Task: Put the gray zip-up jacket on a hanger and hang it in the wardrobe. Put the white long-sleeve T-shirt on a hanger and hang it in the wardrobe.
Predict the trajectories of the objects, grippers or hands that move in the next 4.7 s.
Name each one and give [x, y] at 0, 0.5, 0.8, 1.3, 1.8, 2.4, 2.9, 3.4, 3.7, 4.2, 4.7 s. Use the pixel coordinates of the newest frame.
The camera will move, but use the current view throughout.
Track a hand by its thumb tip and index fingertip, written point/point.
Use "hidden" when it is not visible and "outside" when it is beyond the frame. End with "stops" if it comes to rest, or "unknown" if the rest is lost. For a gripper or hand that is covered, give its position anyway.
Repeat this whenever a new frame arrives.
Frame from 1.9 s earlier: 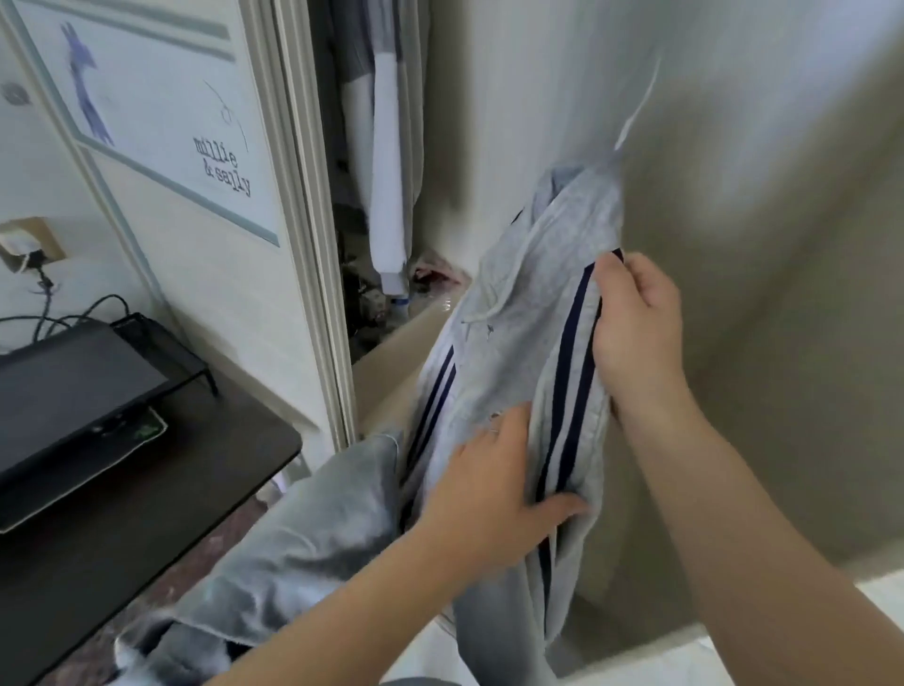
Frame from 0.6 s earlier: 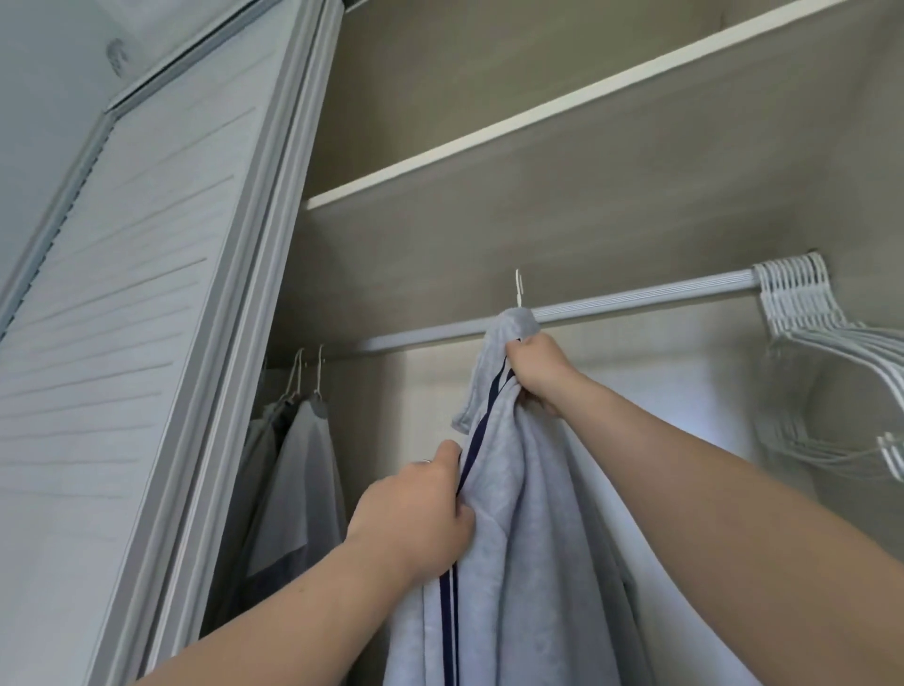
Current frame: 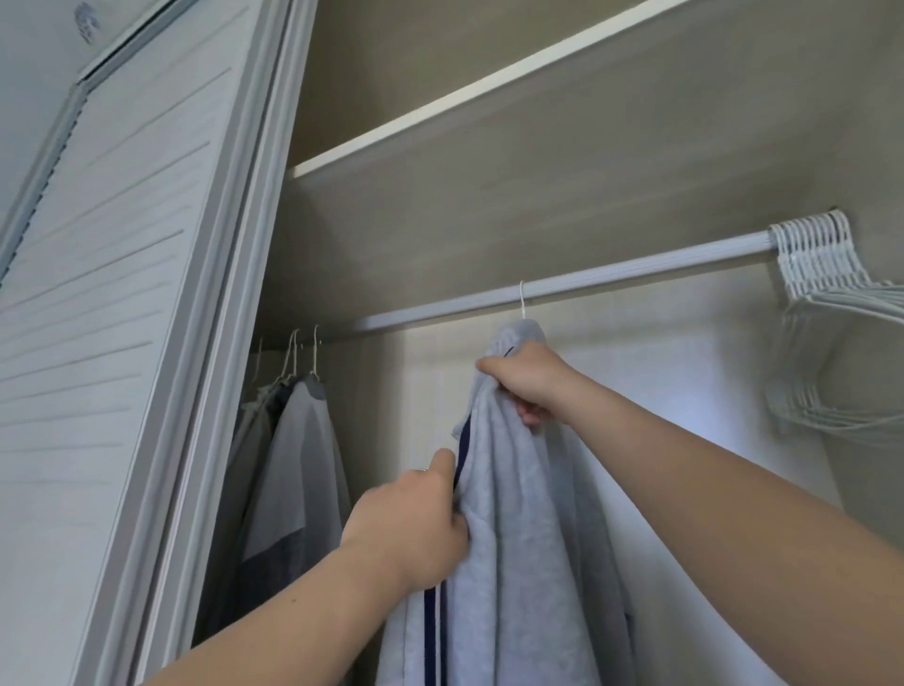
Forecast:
gray zip-up jacket with navy stripes: [511, 523] [462, 548] [387, 559] [319, 556] [310, 571] [291, 648] [291, 648] hidden hidden hidden hidden
white wire hanger: [523, 311] [478, 321] [397, 334] [322, 354] [314, 361] [315, 366] hidden hidden hidden hidden hidden
left hand: [451, 507]/[446, 493] [396, 533]/[391, 506] [329, 537]/[330, 508] [275, 533]/[300, 481] [252, 575]/[273, 534] [217, 587]/[206, 513] unknown
right hand: [480, 362]/[504, 383] [432, 393]/[453, 405] [391, 386]/[401, 400] [338, 409]/[347, 423] [326, 432]/[322, 432] [304, 449]/[316, 387] unknown

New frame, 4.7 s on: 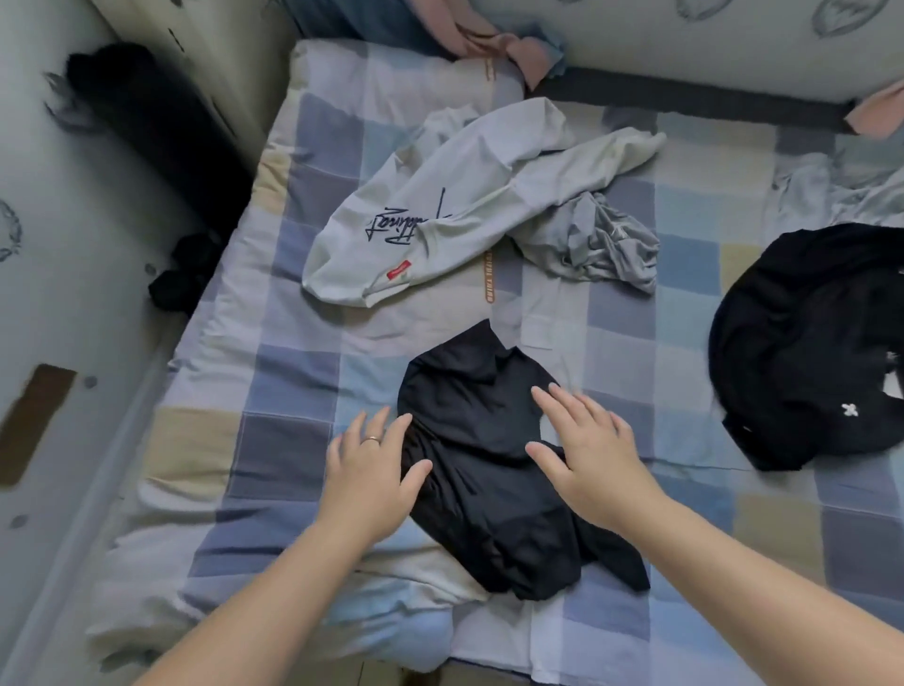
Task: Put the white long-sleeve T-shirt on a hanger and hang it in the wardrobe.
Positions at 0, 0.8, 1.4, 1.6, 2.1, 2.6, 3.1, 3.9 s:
white long-sleeve T-shirt: [452, 198] [409, 231] [414, 265] [418, 295] [505, 482] [537, 533] [508, 495] [517, 483]
left hand: [424, 453]/[403, 411] [353, 313]/[367, 303] [370, 380]/[379, 387] [371, 409]/[377, 419] [489, 685]/outside outside [490, 429]/[489, 400] [494, 390]/[493, 382]
right hand: [533, 438]/[537, 383] [395, 298]/[383, 287] [437, 340]/[425, 325] [462, 374]/[458, 366] [603, 632]/[597, 625] outside [553, 453]/[558, 423] [562, 368]/[566, 371]

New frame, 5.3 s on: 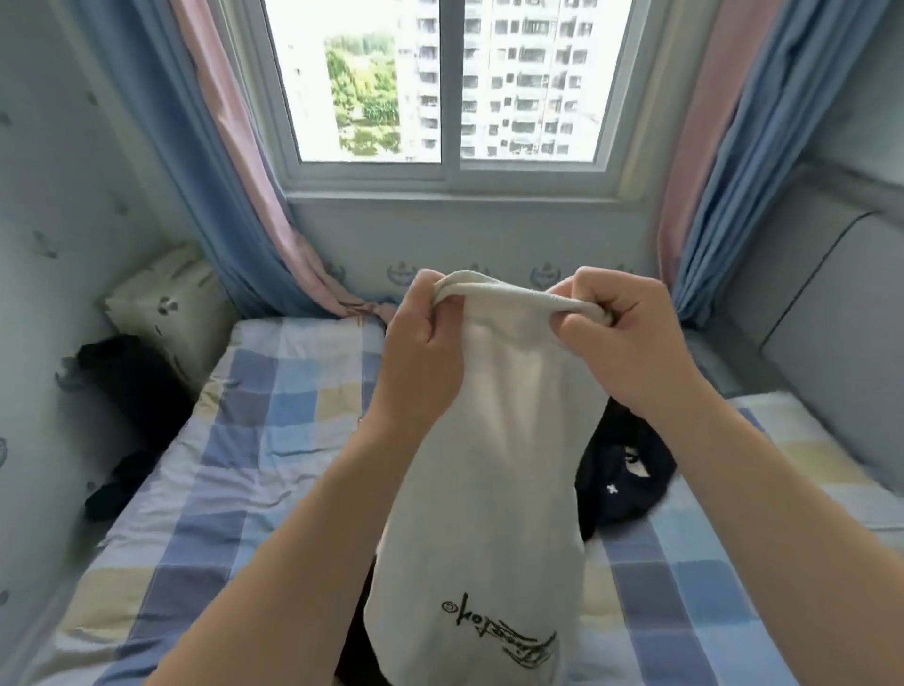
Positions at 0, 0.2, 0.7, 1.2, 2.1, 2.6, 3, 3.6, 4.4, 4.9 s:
white long-sleeve T-shirt: [487, 488] [510, 379] outside outside [601, 322] [590, 392] [501, 477] [498, 576] [526, 515] [525, 560]
left hand: [450, 296]/[465, 309] [478, 127]/[492, 152] outside outside [572, 175]/[578, 179] [568, 237]/[557, 252] [511, 298]/[506, 314] [553, 510]/[539, 446] [508, 414]/[540, 429] [520, 455]/[492, 435]
right hand: [561, 331]/[590, 338] [592, 220]/[599, 153] outside outside [569, 163]/[579, 170] [599, 307]/[636, 293] [599, 457]/[607, 471] [534, 435]/[539, 466] [531, 543]/[535, 509] [580, 472]/[581, 501]

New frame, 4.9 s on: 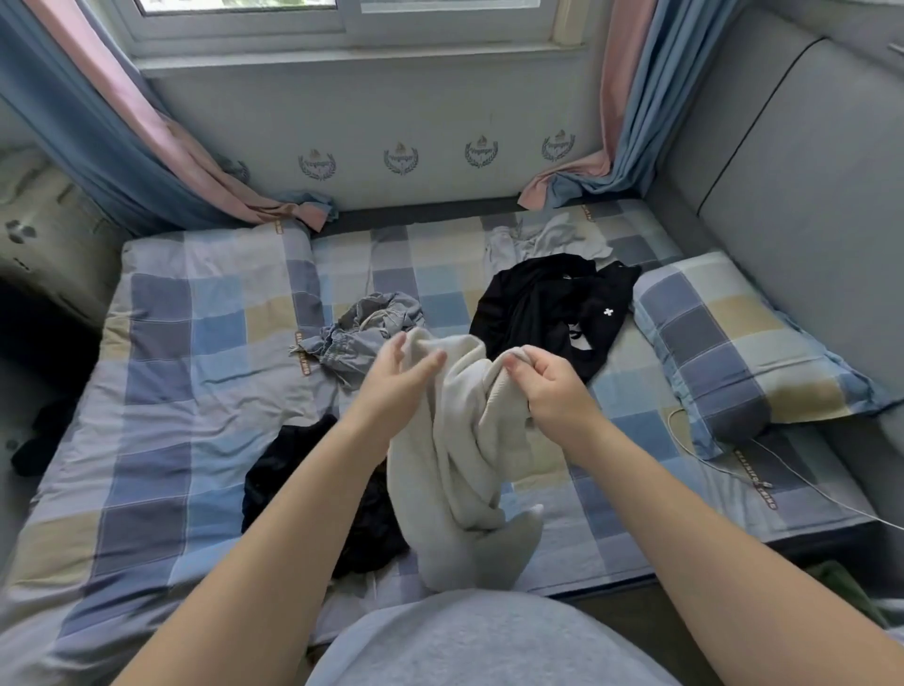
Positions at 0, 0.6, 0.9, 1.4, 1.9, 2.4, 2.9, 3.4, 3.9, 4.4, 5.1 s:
white long-sleeve T-shirt: [455, 453] [517, 435] [491, 458] [468, 448] [527, 447] [489, 429] [449, 480] [514, 449] [494, 453] [468, 478] [494, 453]
left hand: [442, 348]/[415, 330] [493, 416]/[504, 432] [467, 371]/[485, 376] [444, 341]/[448, 338] [559, 478]/[538, 433] [449, 366]/[469, 377] [446, 347]/[445, 391] [495, 453]/[475, 419] [411, 391]/[420, 384] [446, 362]/[457, 363] [490, 432]/[478, 458]
right hand: [507, 356]/[511, 386] [569, 277]/[549, 285] [523, 369]/[529, 341] [526, 397]/[523, 421] [513, 331]/[498, 348] [535, 351]/[555, 330] [479, 438]/[510, 449] [540, 349]/[560, 365] [580, 393]/[595, 394] [456, 418]/[453, 378] [519, 327]/[501, 334]

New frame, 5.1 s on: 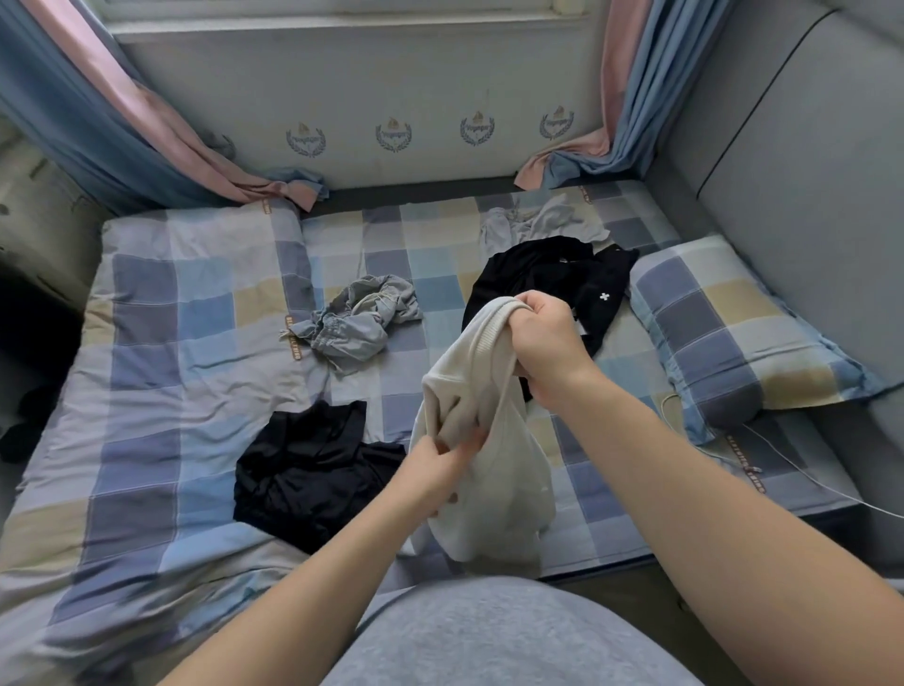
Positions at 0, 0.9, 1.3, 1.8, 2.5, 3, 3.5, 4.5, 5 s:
white long-sleeve T-shirt: [487, 446] [460, 450] [444, 471] [432, 482] [429, 506] [378, 502] [323, 525] hidden hidden
left hand: [484, 425]/[471, 450] [398, 372]/[414, 362] [424, 402]/[438, 396] [323, 431]/[344, 421] [344, 497]/[342, 498] [282, 479]/[298, 481] [259, 457]/[259, 459] unknown
right hand: [514, 316]/[496, 323] [510, 446]/[534, 409] [456, 403]/[458, 398] [562, 395]/[545, 394] [538, 450]/[539, 465] [491, 469]/[472, 470] [445, 570]/[438, 553] unknown

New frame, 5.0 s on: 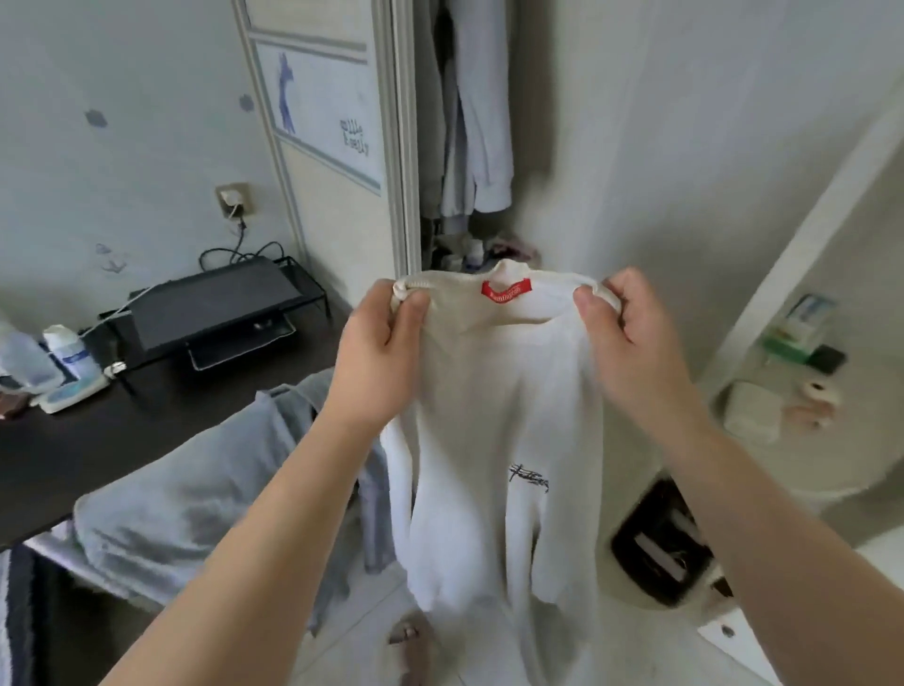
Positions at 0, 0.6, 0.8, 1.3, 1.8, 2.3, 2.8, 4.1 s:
white long-sleeve T-shirt: [494, 467] [528, 57] outside outside outside outside outside hidden
left hand: [418, 292]/[399, 328] outside outside outside outside outside outside unknown
right hand: [584, 288]/[605, 315] outside outside outside outside outside outside unknown

